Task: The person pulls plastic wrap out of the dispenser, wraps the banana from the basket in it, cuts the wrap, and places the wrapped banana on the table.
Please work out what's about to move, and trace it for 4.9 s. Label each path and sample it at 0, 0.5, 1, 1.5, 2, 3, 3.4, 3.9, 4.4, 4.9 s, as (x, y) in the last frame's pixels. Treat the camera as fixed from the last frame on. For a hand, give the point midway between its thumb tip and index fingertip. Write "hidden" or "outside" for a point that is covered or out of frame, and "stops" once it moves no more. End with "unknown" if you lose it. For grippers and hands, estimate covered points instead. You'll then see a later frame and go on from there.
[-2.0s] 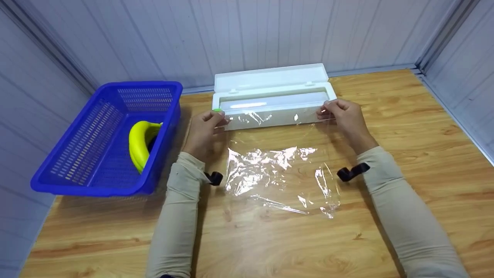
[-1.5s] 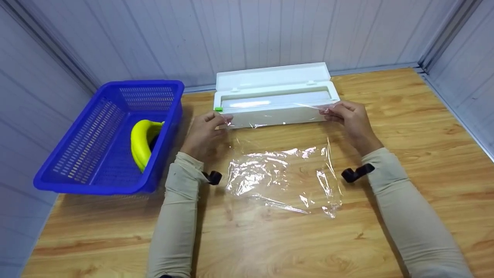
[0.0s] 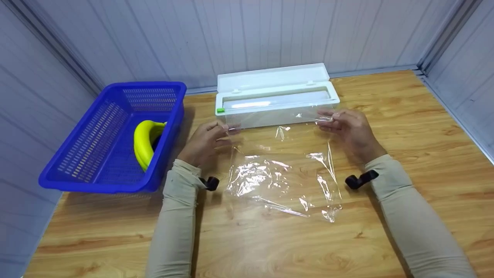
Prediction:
clear plastic wrap sheet: (281, 164) (283, 168) (283, 175) stops
left hand: (225, 130) (229, 137) (236, 151) (232, 157) (229, 157) (230, 154) (230, 151) (224, 147) (214, 146) (205, 138)
right hand: (330, 118) (323, 128) (321, 137) (325, 136) (325, 136) (330, 106) stops

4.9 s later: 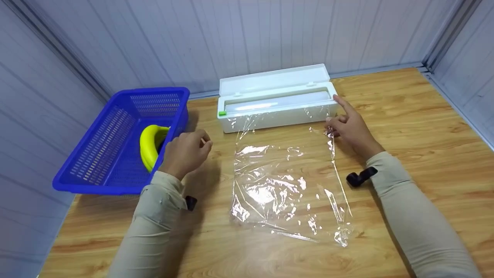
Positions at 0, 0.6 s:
left hand: (207, 141) (181, 129)

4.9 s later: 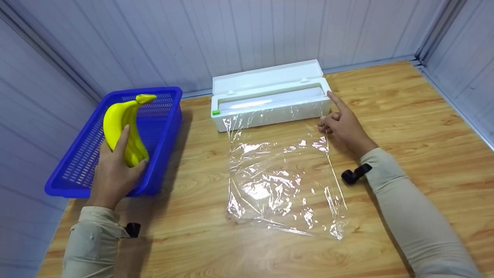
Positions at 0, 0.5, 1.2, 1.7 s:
yellow banana bunch: (123, 124) (122, 118) (129, 114) (153, 112)
left hand: (134, 142) (134, 133) (138, 130) (158, 130)

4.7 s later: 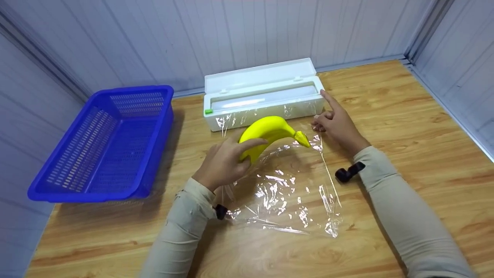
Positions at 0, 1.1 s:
yellow banana bunch: (266, 132) (274, 140)
left hand: (255, 148) (271, 155)

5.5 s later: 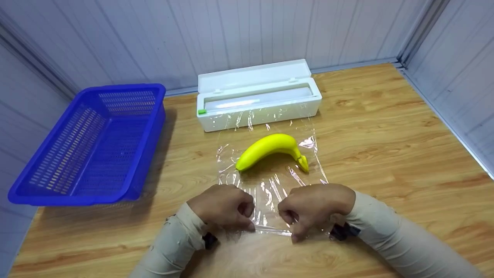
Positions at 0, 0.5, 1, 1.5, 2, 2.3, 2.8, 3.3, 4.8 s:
clear plastic wrap sheet: (271, 175) (271, 175) (271, 175) (270, 173) (270, 171) (269, 163) (268, 150) (268, 144) (267, 143)
left hand: (246, 222) (245, 225) (246, 227) (239, 223) (235, 207) (235, 186) (228, 159) (230, 148) (234, 132)
right hand: (293, 231) (295, 235) (296, 224) (291, 208) (299, 203) (299, 189) (299, 154) (306, 142) (293, 125)

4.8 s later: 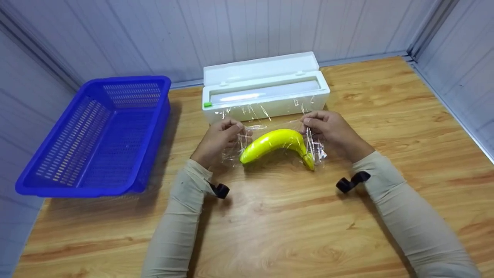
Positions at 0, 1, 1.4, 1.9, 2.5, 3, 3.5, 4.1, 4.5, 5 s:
left hand: (240, 126) (232, 130) (231, 134) (230, 139) (226, 122) (268, 130) (283, 140) (279, 136) stops
right hand: (300, 120) (307, 130) (306, 130) (306, 129) (307, 127) (306, 128) (307, 122) (298, 142) (307, 144) (311, 155)

